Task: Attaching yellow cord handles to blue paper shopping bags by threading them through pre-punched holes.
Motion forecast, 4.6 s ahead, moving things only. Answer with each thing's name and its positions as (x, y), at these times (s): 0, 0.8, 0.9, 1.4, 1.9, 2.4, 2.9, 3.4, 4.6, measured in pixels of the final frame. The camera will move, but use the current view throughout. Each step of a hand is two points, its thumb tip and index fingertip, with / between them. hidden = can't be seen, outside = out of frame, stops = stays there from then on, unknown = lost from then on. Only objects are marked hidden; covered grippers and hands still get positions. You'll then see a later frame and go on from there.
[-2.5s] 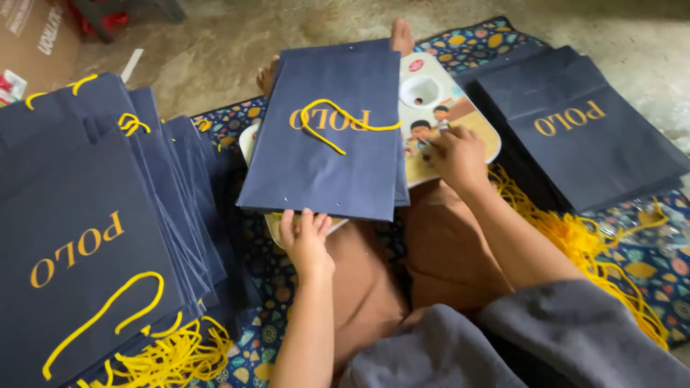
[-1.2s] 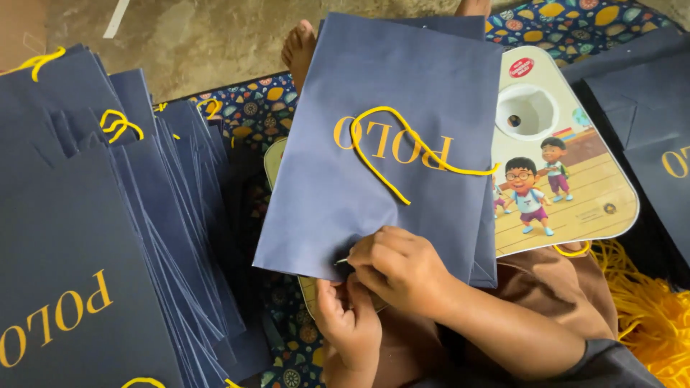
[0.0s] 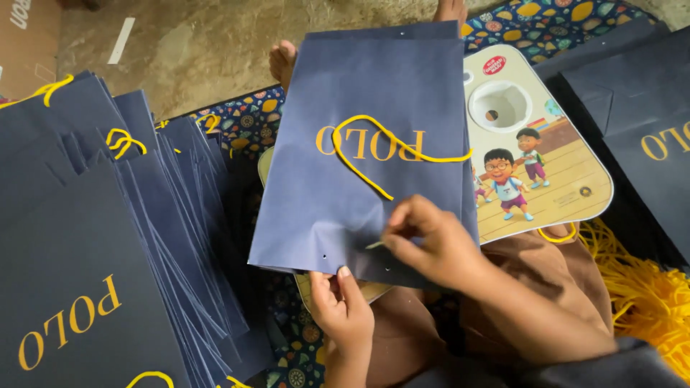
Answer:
blue POLO paper bag: (367, 156) (367, 157) (366, 158) (389, 156) (388, 167) (394, 171) (396, 181) (387, 155) (405, 130)
yellow cord: (374, 122) (374, 122) (374, 122) (374, 122) (374, 122) (374, 122) (409, 167) (386, 159) (390, 133)
small thin poking tool: (375, 245) (397, 268) hidden hidden hidden hidden hidden hidden hidden
left hand: (345, 272)/(337, 262) (369, 274)/(318, 260) (372, 273)/(321, 259) (370, 267)/(319, 245) (349, 276)/(305, 259) (332, 268)/(311, 250) (340, 264)/(312, 248) (318, 225)/(291, 203) (303, 170)/(297, 157)
right hand: (391, 242)/(395, 226) (414, 269)/(415, 267) (409, 272)/(408, 271) (402, 282)/(402, 282) (514, 187)/(511, 171) (449, 203)/(431, 191) (336, 216)/(331, 216) (311, 175)/(306, 174) (323, 167)/(323, 167)

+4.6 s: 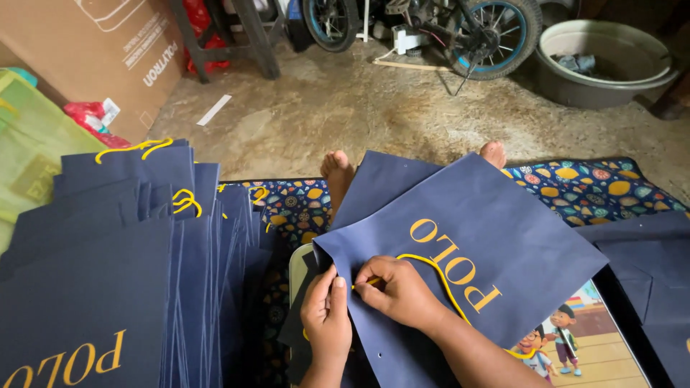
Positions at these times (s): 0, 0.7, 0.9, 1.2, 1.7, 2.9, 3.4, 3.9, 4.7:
yellow cord: (437, 269) (443, 265) (446, 265) (452, 266) (454, 265) (452, 271) (380, 276) (429, 279) (430, 265)
left hand: (343, 284)/(339, 268) (355, 286)/(351, 271) (360, 287)/(358, 273) (361, 287)/(361, 272) (360, 287)/(359, 270) (342, 286)/(347, 270) (325, 283)/(333, 266) (339, 279)/(334, 266) (343, 284)/(340, 270)
right hand: (364, 291)/(364, 290) (369, 280)/(368, 278) (372, 280)/(371, 280) (372, 283)/(374, 279) (373, 277)/(369, 274) (357, 293)/(363, 268) (370, 303)/(368, 269) (463, 320)/(455, 303) (436, 329)/(435, 331)

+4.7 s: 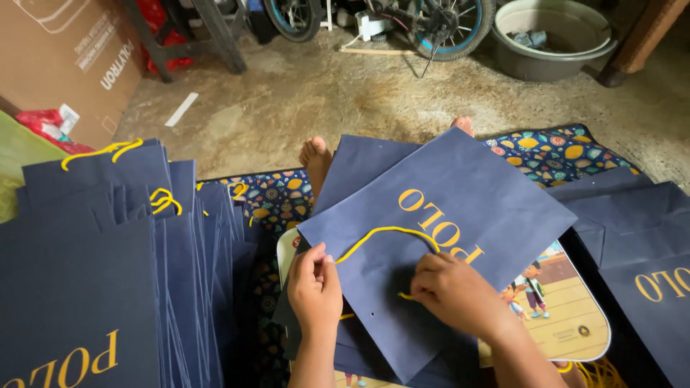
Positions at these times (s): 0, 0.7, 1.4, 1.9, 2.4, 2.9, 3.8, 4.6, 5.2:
blue POLO paper bag: (433, 246) (434, 229) (444, 230) (445, 229) (446, 229) (446, 229) (453, 223) stops
yellow cord: (408, 231) (393, 214) (391, 210) (393, 211) (394, 211) (394, 210) (400, 205) stops
left hand: (328, 261)/(324, 248) (343, 267)/(346, 255) (359, 267)/(354, 248) (362, 266)/(357, 245) (372, 269)/(365, 251) (370, 267)/(365, 267) (372, 273)/(370, 261) stops
right hand: (419, 293)/(418, 295) (384, 258)/(376, 248) (373, 277)/(373, 273) (376, 278)/(375, 277) (379, 279)/(379, 275) (379, 275)/(377, 273) (380, 266)/(379, 267) (383, 268)/(389, 259) (379, 270)/(388, 263)

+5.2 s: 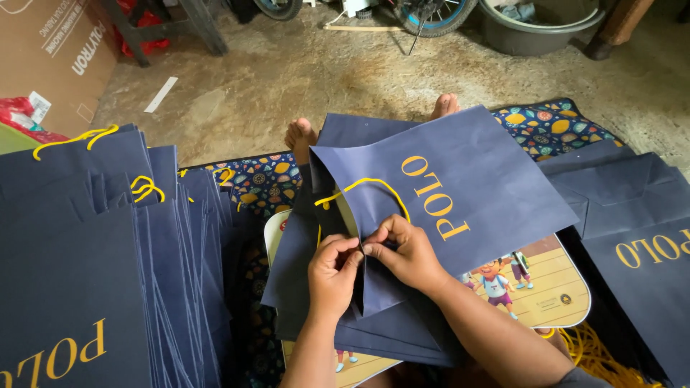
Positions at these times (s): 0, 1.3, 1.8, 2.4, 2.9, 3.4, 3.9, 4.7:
yellow cord: (386, 185) (388, 199) (385, 204) (389, 204) (383, 207) stops
left hand: (363, 253)/(359, 242) (298, 246)/(293, 235) (361, 253)/(358, 238) (349, 252)/(350, 257) (362, 262)/(362, 257) (370, 264)/(363, 258) (362, 256)/(356, 249) (355, 252)/(351, 249)
right hand: (366, 249)/(375, 242) (371, 251)/(367, 248) (366, 256)/(366, 247) (363, 274)/(360, 267) (370, 256)/(375, 237) (367, 254)/(358, 246) (371, 244)/(367, 246) (368, 263)/(355, 244)

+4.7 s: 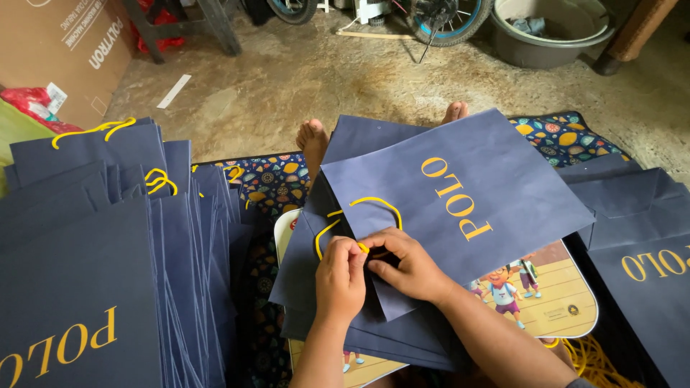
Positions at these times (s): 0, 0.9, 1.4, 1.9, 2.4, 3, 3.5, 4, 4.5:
blue POLO paper bag: (455, 205) (463, 204) (471, 206) (471, 204) (464, 206) stops
yellow cord: (396, 212) (402, 210) (410, 207) (408, 208) (405, 210) (399, 207) stops
left hand: (363, 254)/(359, 250) (350, 253)/(349, 251) (348, 250)/(346, 248) (346, 250)/(343, 248) (361, 254)/(357, 255) (353, 253)/(348, 252) (376, 260)/(364, 239) (360, 262)/(358, 259) (364, 267)/(362, 263)
right hand: (375, 265)/(363, 245) (375, 256)/(363, 250) (379, 254)/(359, 246) (375, 252)/(361, 233) (367, 259)/(363, 249) (364, 259)/(354, 251) (374, 258)/(356, 244) (373, 253)/(362, 251) (374, 249)/(362, 249)

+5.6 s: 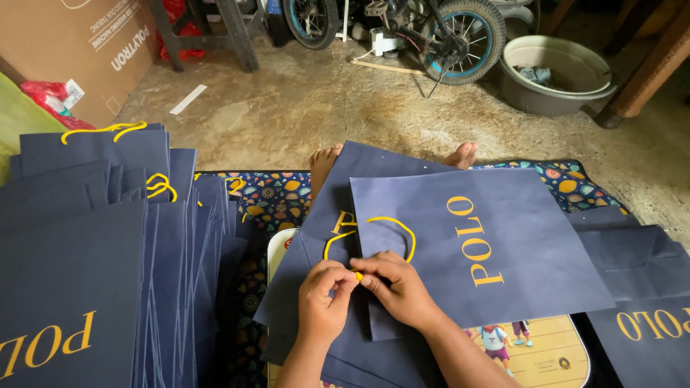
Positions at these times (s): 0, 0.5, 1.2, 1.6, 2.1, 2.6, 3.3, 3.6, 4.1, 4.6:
blue POLO paper bag: (474, 248) (474, 246) (470, 249) (472, 248) (474, 247) (469, 244) (450, 239) (450, 242) (472, 245) (471, 246)
yellow cord: (412, 235) (410, 233) (409, 235) (409, 235) (410, 236) (406, 234) (398, 237) (358, 263) (342, 222) (347, 231)
left hand: (357, 279)/(354, 279) (348, 277)/(346, 274) (363, 288)/(358, 287) (364, 294)/(361, 292) (364, 290)/(359, 289) (330, 250)/(314, 244) (341, 231)/(333, 233) (336, 226)/(328, 229) (278, 227)/(280, 227) (344, 236)/(337, 222)
right hand: (361, 280)/(352, 264) (362, 277)/(356, 273) (368, 278)/(361, 278) (373, 274)/(362, 275) (369, 272)/(363, 272) (365, 263)/(355, 258) (354, 272)/(352, 268) (351, 238)/(349, 233) (368, 230)/(366, 220) (355, 243)/(348, 230)

